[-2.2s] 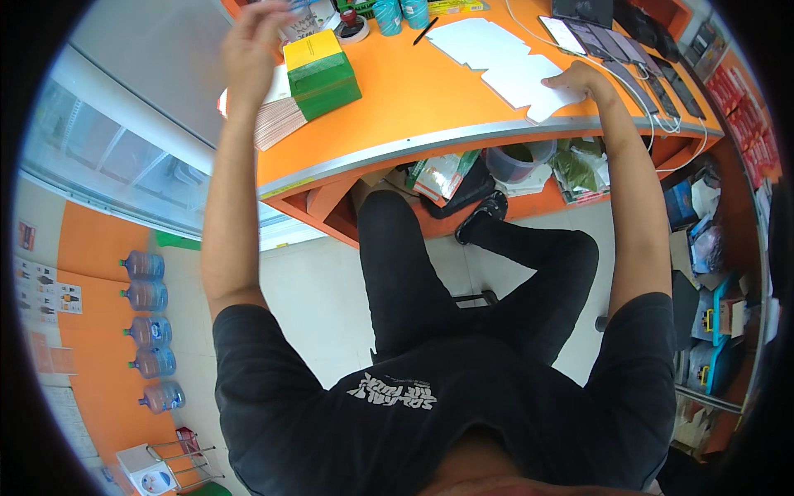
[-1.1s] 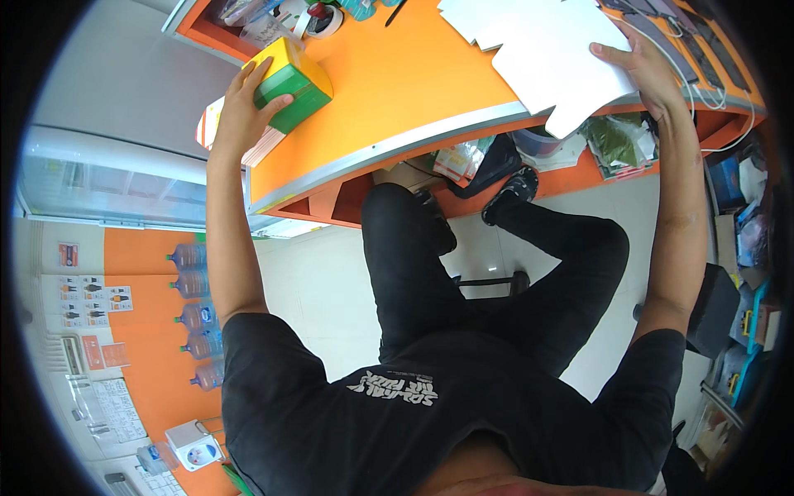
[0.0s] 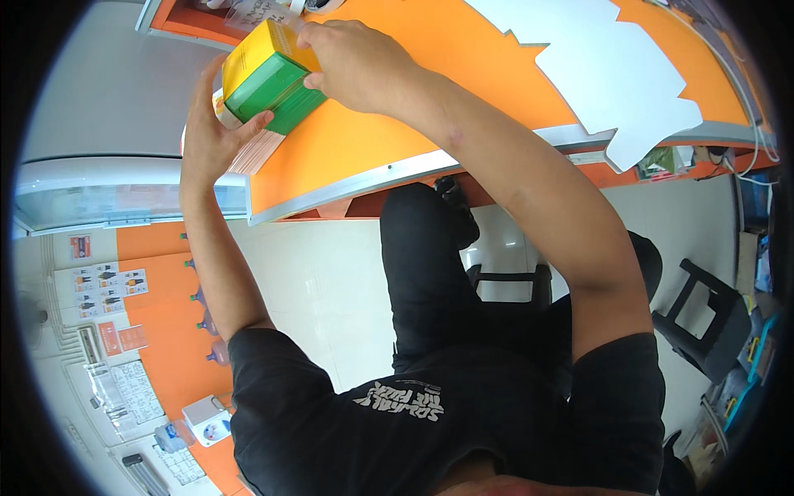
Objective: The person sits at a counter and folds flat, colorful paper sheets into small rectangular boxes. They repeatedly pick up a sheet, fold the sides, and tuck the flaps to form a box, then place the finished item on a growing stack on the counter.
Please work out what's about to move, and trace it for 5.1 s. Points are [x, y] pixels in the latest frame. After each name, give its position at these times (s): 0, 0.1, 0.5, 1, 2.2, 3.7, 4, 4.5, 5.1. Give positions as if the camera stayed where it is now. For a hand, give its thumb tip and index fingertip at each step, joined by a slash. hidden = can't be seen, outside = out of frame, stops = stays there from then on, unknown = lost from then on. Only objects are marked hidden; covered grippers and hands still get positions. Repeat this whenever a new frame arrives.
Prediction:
left hand: [269, 109]/[227, 56] [269, 113]/[231, 59] [274, 87]/[239, 52] [278, 97]/[244, 55] [276, 90]/[244, 49] [282, 111]/[247, 77] [224, 78]/[242, 72] [258, 90]/[258, 70] [265, 72]/[278, 59]
right hand: [311, 75]/[310, 43] [298, 84]/[292, 49] [300, 78]/[276, 26] [293, 98]/[270, 23] [283, 90]/[274, 26] [294, 107]/[260, 47] [302, 97]/[270, 41] [284, 113]/[274, 39] [277, 97]/[286, 25]

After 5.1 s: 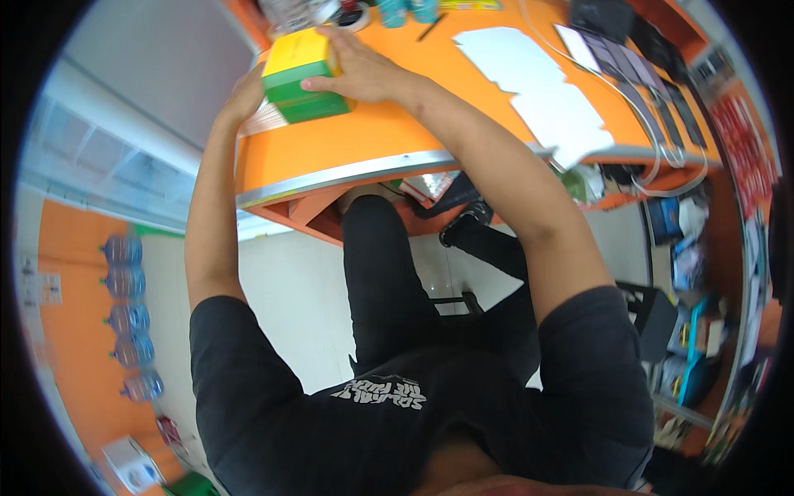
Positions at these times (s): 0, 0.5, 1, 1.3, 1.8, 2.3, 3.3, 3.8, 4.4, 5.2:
bunch of flat white die-cut box sheets: [536, 89] [538, 91] [547, 61] [526, 53] [527, 54] [522, 101] [510, 107] [503, 102] [508, 107] [525, 99]
left hand: [275, 64]/[281, 59] [391, 22]/[394, 14] [489, 18]/outside [448, 32]/[430, 13] [449, 41]/[426, 19] [464, 119]/[449, 85] [453, 133]/[455, 122] [460, 110]/[451, 103] [461, 102]/[453, 88] [456, 102]/[458, 97]
right hand: [303, 83]/[326, 27] [569, 117]/[592, 107] [592, 86]/[598, 49] [585, 69]/[593, 32] [587, 77]/[597, 68] [564, 98]/[565, 101] [561, 98]/[564, 85] [482, 114]/[488, 106] [490, 105]/[493, 89] [511, 157]/[515, 126]

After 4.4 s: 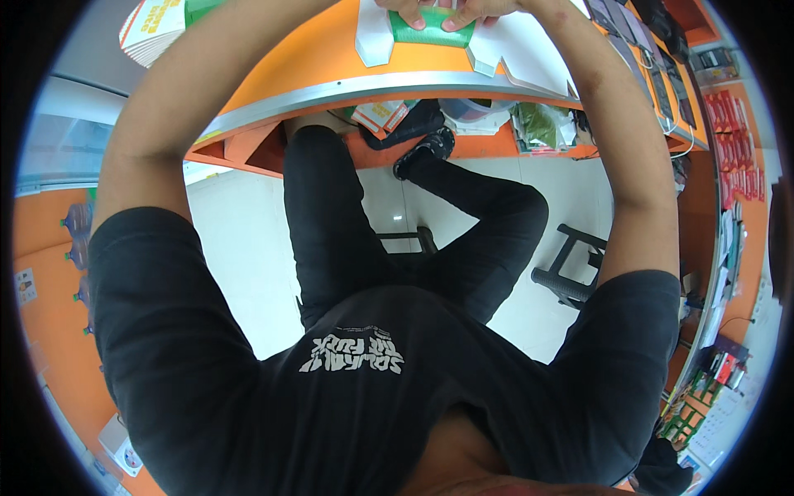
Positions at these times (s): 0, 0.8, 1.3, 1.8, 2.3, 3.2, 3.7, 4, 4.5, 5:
bunch of flat white die-cut box sheets: [469, 31] [485, 24] [470, 20] [456, 18] [443, 7] [416, 61] [403, 65] [385, 76] [357, 87] [349, 83]
left hand: [414, 25]/[408, 10] [407, 23]/[411, 19] [399, 28]/[410, 25] [401, 32]/[407, 23] [400, 25]/[389, 15] [328, 75]/[326, 34] [348, 72]/[347, 34] [328, 70]/[336, 33] [304, 75]/[306, 58] [304, 65]/[288, 67]
right hand: [448, 28]/[456, 14] [468, 86]/[476, 53] [468, 48]/[471, 40] [452, 46]/[474, 28] [414, 24]/[420, 9] [405, 54]/[406, 50] [588, 31]/[578, 32] [688, 109]/[687, 107] [676, 114]/[676, 111] [683, 109]/[681, 104]

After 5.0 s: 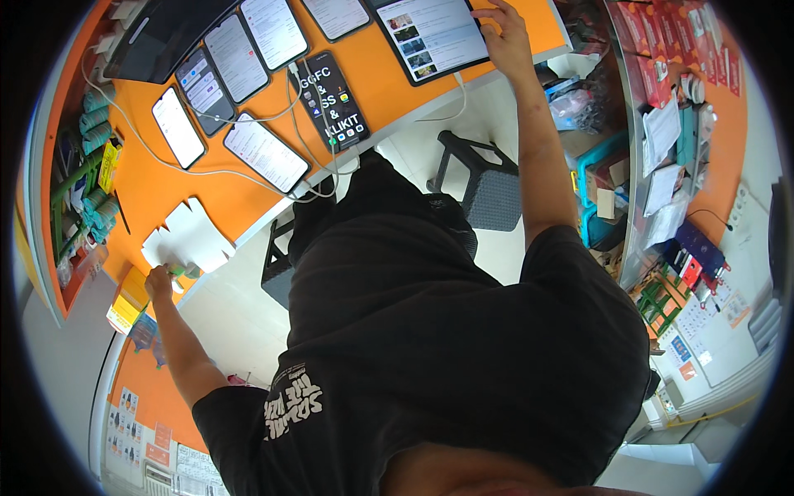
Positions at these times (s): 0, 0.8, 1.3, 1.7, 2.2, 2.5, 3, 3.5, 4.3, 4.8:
bunch of flat white die-cut box sheets: [186, 241] [189, 242] [190, 241] [190, 241] [193, 239] [197, 228] [198, 231] [192, 238] [183, 227] [178, 231]
left hand: [168, 269]/[165, 272] [172, 274]/[168, 275] [171, 271]/[169, 272] [170, 272]/[168, 273] [175, 274]/[166, 267] [176, 267]/[161, 251] [191, 253]/[165, 231] [189, 283]/[168, 273] [163, 250]/[157, 246] [175, 260]/[148, 237]
right hand: [481, 22]/[480, 12] outside [462, 45]/[450, 47] [457, 62]/[443, 60] [461, 44]/[446, 41] [231, 245]/[234, 238] [197, 265]/[190, 246] [186, 260]/[184, 255] [177, 247]/[169, 241] [174, 236]/[165, 224]

